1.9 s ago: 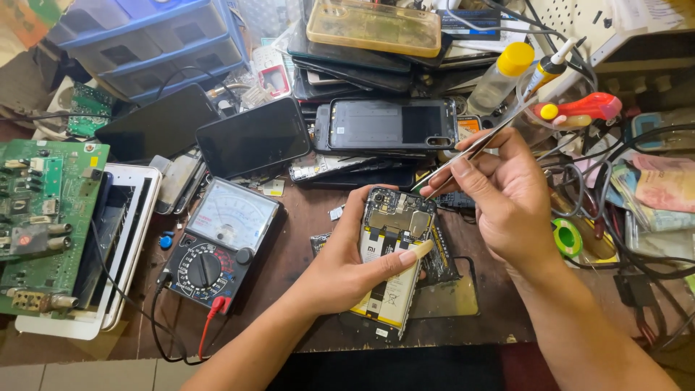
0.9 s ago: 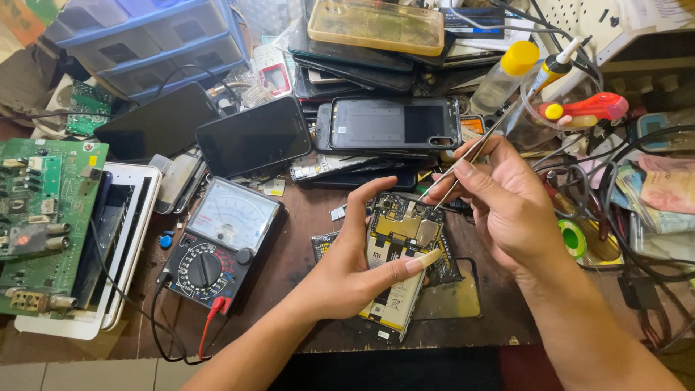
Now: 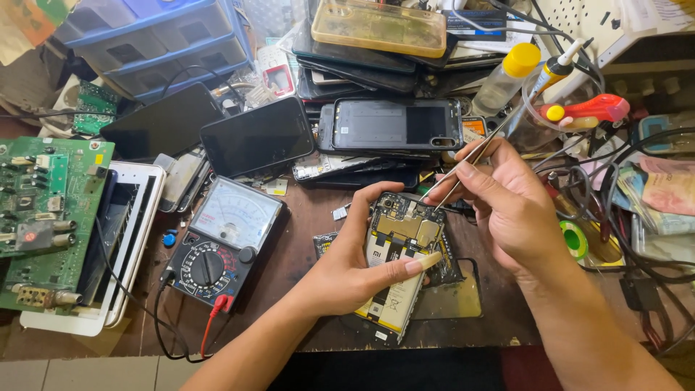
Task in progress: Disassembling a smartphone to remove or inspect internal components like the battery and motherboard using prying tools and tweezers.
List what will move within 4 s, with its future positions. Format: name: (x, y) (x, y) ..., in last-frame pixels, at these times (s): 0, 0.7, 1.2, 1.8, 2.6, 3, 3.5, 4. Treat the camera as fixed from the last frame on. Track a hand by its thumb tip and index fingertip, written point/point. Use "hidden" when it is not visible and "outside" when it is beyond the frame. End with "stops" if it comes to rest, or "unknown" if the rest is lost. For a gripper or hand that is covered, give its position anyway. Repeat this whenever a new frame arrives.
opened smartphone: (399, 266) (397, 267) (406, 277) (405, 278) (398, 278) (398, 279) (405, 281) (407, 282)
metal tweezers: (476, 151) (480, 152) (487, 170) (483, 169) (471, 186) (444, 197) (435, 152) (421, 143)
left hand: (420, 258)/(403, 188) (421, 259)/(401, 189) (426, 278)/(425, 217) (428, 276)/(428, 225) (422, 271)/(426, 218) (427, 272)/(415, 229) (429, 282)/(416, 241) (430, 283)/(417, 240)
right hand: (461, 168)/(463, 159) (468, 163)/(471, 156) (453, 188)/(463, 176) (447, 184)/(458, 173) (435, 195)/(450, 181) (417, 206)/(427, 188) (412, 182)/(421, 171) (410, 171)/(411, 160)

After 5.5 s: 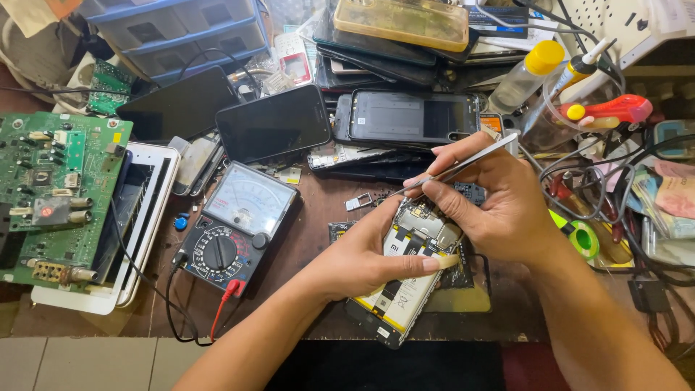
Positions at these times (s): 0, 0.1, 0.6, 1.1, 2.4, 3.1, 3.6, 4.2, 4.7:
opened smartphone: (408, 269) (408, 269) (409, 269) (407, 274) (419, 275) (414, 274) (402, 262) (399, 258) (400, 257)
metal tweezers: (456, 166) (458, 166) (460, 169) (442, 184) (420, 152) (448, 129) (534, 190) (541, 218) (540, 225)
left hand: (436, 261)/(438, 193) (435, 261)/(438, 198) (436, 261)/(440, 194) (440, 268)/(442, 216) (445, 279)/(434, 228) (444, 276)/(439, 243) (431, 247)/(430, 208) (427, 239)/(425, 206) (428, 239)/(421, 208)
right hand: (422, 184)/(435, 169) (424, 184)/(437, 170) (429, 189)/(426, 182) (415, 206)/(423, 193) (407, 184)/(409, 176) (425, 156)/(429, 143) (486, 193)/(498, 179) (495, 210)/(494, 202) (498, 221)/(504, 217)

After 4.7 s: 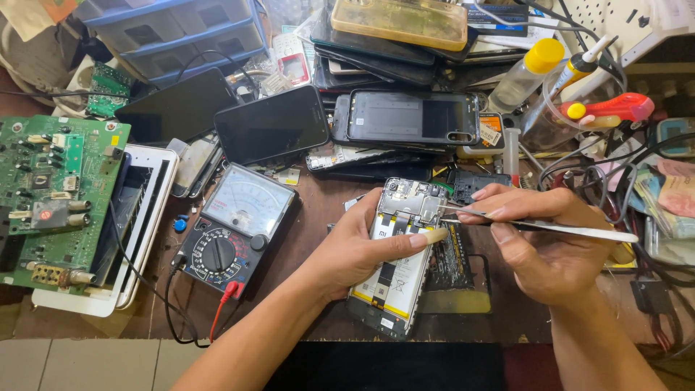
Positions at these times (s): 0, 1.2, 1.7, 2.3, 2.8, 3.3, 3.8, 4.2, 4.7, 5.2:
metal tweezers: (540, 225) (532, 223) (531, 222) (513, 234) (482, 271) (538, 218) (535, 220) (527, 231) (538, 200) (517, 189)
left hand: (427, 239)/(421, 208) (427, 242)/(422, 201) (428, 241)/(423, 203) (419, 229)/(412, 200) (420, 233)/(416, 201) (429, 243)/(421, 202) (430, 240)/(421, 202) (433, 243)/(418, 205) (429, 240)/(419, 201) (425, 245)/(402, 167)
right hand: (498, 221)/(503, 217) (493, 222)/(489, 211) (489, 219)/(486, 210) (471, 229)/(469, 222) (476, 267)/(441, 251) (496, 209)/(505, 199) (494, 211)/(501, 204) (485, 222)/(489, 213) (497, 203)/(505, 196) (496, 197)/(494, 189)

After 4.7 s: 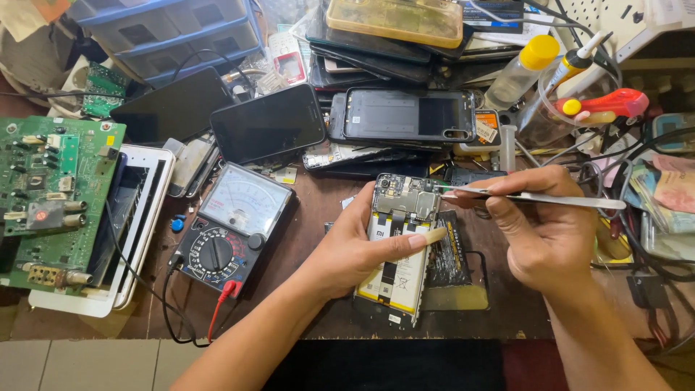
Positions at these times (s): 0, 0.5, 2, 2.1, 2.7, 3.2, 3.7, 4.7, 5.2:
opened smartphone: (397, 250) (396, 252) (414, 242) (415, 241) (421, 237) (407, 247) (417, 238) (336, 221) (362, 204)
metal tweezers: (532, 197) (512, 186) hidden hidden (586, 291) stops
left hand: (425, 237)/(415, 199) (421, 242)/(398, 165) (332, 206)/(388, 164) (325, 211)/(388, 164) (321, 265)/(401, 163) (414, 274)/(391, 163) (453, 253)/(447, 161) (349, 180)/(342, 117) (369, 163)/(361, 120)
right hand: (492, 200)/(499, 192) (491, 194)/(489, 186) (497, 200)/(499, 186) (461, 258)/(462, 197) (410, 277)/(427, 191) (404, 306)/(408, 213) (404, 305)/(411, 224) (418, 309)/(397, 279) (552, 325)/(555, 293)

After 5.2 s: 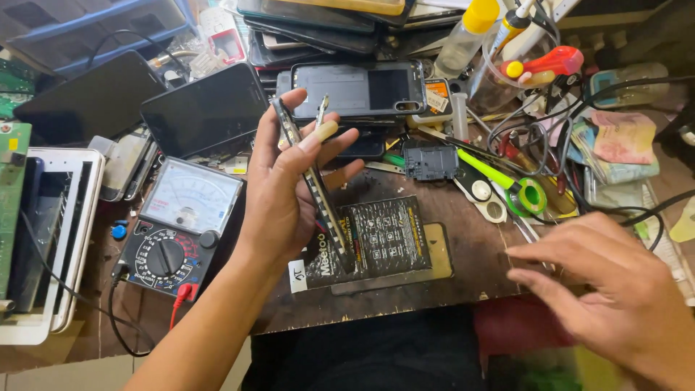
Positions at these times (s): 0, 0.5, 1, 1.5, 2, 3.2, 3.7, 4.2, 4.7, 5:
opened smartphone: (315, 185) (309, 186) (303, 185) (315, 186) (309, 181) (366, 181) (372, 197) (365, 193) (369, 189) (373, 180)
black charging cable: hidden (536, 295) (402, 230) (402, 237) (404, 231) (471, 208) (534, 247) (527, 253) (532, 259) (543, 264)
left hand: (315, 140)/(305, 96) (296, 141)/(296, 110) (248, 140)/(261, 117) (270, 142)/(278, 135) (279, 143)/(260, 127) (264, 192)/(285, 133) (264, 184)/(358, 148) (339, 211)/(339, 137) (383, 222)/(327, 143) (286, 175)/(358, 150)
right hand: (509, 283)/(510, 252) (523, 298)/(533, 287) (397, 234)/(393, 226) (393, 244)/(394, 237) (399, 234)/(393, 228) (416, 194)/(414, 173) (429, 208)/(432, 193) (408, 224)/(420, 200) (413, 215)/(419, 195) (420, 204)/(424, 179)

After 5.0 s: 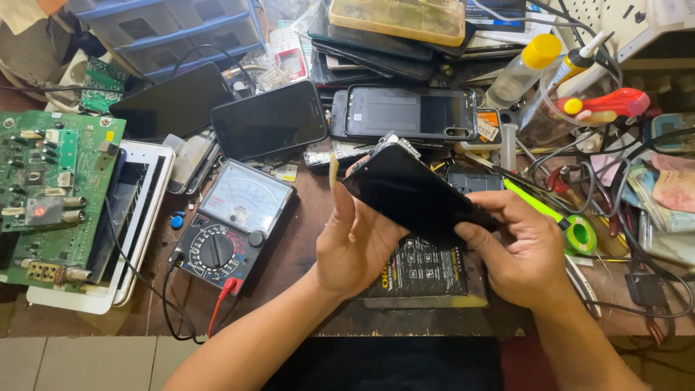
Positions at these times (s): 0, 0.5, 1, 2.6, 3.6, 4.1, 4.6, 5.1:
opened smartphone: (419, 198) (430, 191) (423, 196) (424, 200) (441, 216) (444, 203) (439, 200) (440, 217)
black charging cable: (586, 303) (602, 309) (601, 307) (534, 284) (534, 284) hidden hidden hidden
left hand: (340, 185)/(410, 167) (326, 176)/(355, 136) (368, 179)/(390, 157) (370, 187)/(382, 171) (395, 209)/(409, 192) (365, 181)/(399, 183) (352, 175)/(397, 176) (369, 208)/(391, 206)

